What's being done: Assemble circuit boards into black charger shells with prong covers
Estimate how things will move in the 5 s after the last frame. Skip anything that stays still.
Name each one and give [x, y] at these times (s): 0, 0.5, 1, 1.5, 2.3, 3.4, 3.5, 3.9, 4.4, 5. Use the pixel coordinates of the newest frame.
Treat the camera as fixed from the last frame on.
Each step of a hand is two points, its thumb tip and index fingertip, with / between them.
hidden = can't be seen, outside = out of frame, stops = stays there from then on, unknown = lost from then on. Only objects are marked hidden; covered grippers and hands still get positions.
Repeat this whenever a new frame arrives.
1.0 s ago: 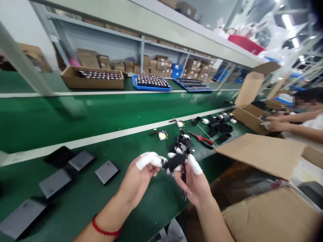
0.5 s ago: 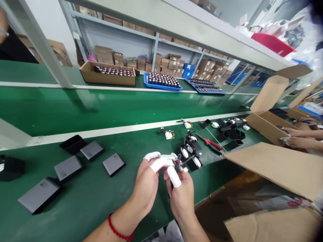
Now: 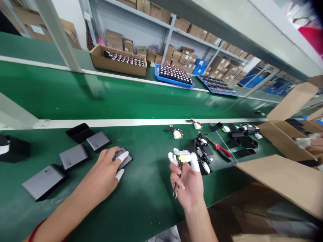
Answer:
circuit board with wired prong cover: [182, 157] [173, 152] [164, 154] [165, 153] [168, 153] [162, 168] [162, 169] [156, 170] [155, 170] [154, 173]
dark charger shell: [123, 158] [133, 156] [140, 161] [142, 162] [143, 160] [145, 166] [146, 166] [142, 167] stops
black tweezers: [178, 180] [174, 175] [169, 173] [175, 157] [173, 171] [174, 169] [174, 169] hidden hidden hidden
left hand: [120, 167]/[122, 160] [130, 155]/[133, 150] [140, 172]/[143, 151] [143, 170]/[147, 158] [145, 169]/[146, 151] [150, 180]/[154, 155] [150, 180]/[154, 155] [152, 182]/[155, 155] [152, 179]/[155, 156] [150, 178]/[155, 156]
right hand: [186, 153]/[179, 151] [177, 146]/[172, 148] [169, 151]/[168, 151] [158, 162]/[170, 145] [175, 156]/[171, 153] [160, 192]/[176, 164] [159, 192]/[176, 163] [154, 199]/[161, 163] [153, 193]/[162, 158] [155, 194]/[163, 164]

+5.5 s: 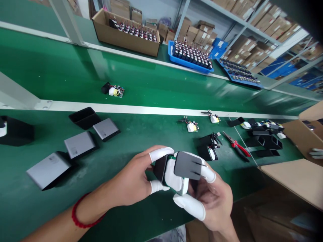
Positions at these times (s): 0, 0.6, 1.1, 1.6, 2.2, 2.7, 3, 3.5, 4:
circuit board with wired prong cover: [176, 175] [176, 176] [175, 178] [174, 175] [171, 174] [170, 167] [164, 161] [159, 159] [168, 157]
dark charger shell: [160, 169] [161, 170] [160, 172] [160, 170] [160, 171] [163, 168] [158, 161] [154, 161] [163, 161]
black tweezers: hidden hidden hidden [190, 187] [188, 182] [181, 164] [180, 162] [168, 155] [180, 165]
left hand: [170, 182]/[175, 157] [171, 186]/[175, 157] [168, 183]/[176, 158] [170, 184]/[176, 171] [173, 189]/[174, 177] [172, 183]/[174, 162] [164, 171]/[164, 152] [162, 170]/[163, 152] [162, 162]/[167, 150]
right hand: [175, 205]/[190, 167] [176, 202]/[190, 161] [172, 201]/[189, 165] [173, 195]/[185, 161] [164, 199]/[174, 159] [166, 169]/[172, 151] [169, 161]/[169, 153] [161, 155]/[161, 149] [167, 165]/[174, 152]

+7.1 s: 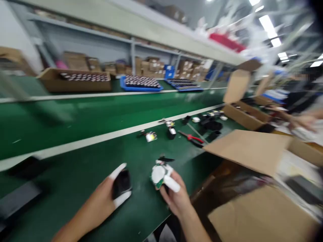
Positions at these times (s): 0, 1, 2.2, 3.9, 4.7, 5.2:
dark charger shell: [122, 184] [112, 183] [110, 186] [118, 182] [128, 177] [132, 175]
circuit board with wired prong cover: [159, 175] [129, 184] [134, 188] [129, 183] [134, 177] [137, 174]
left hand: [135, 183]/[135, 169] [128, 195]/[128, 169] [128, 198]/[130, 173] [130, 194]/[130, 171] unknown
right hand: [161, 177]/[157, 168] [134, 201]/[133, 171] [139, 206]/[139, 174] [130, 189]/[134, 171] unknown

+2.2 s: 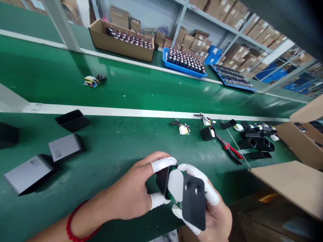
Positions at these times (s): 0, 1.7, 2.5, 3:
dark charger shell: [164, 181] [165, 175] [169, 170] [172, 167]
circuit board with wired prong cover: [177, 186] [170, 176] [174, 171] [176, 168]
right hand: [178, 206]/[190, 176] [170, 183]/[173, 162] unknown

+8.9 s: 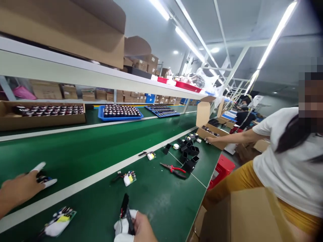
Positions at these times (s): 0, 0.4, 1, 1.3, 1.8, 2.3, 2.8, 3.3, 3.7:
circuit board with long black cover: [123, 225] [122, 238] outside outside outside outside outside outside outside
black tweezers: [130, 222] [130, 238] outside outside hidden hidden hidden hidden hidden
right hand: outside/[118, 222] outside/[118, 233] outside/[127, 231] outside/[133, 237] outside outside outside outside outside

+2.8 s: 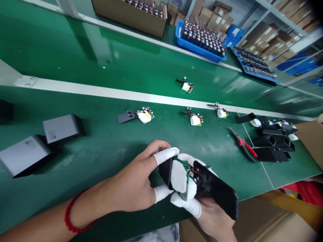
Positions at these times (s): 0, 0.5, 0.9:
left hand: [171, 181]/[182, 157] [171, 185]/[182, 165] [171, 184]/[181, 165]
right hand: [173, 202]/[184, 180] [180, 205]/[191, 178] [179, 202]/[187, 180]

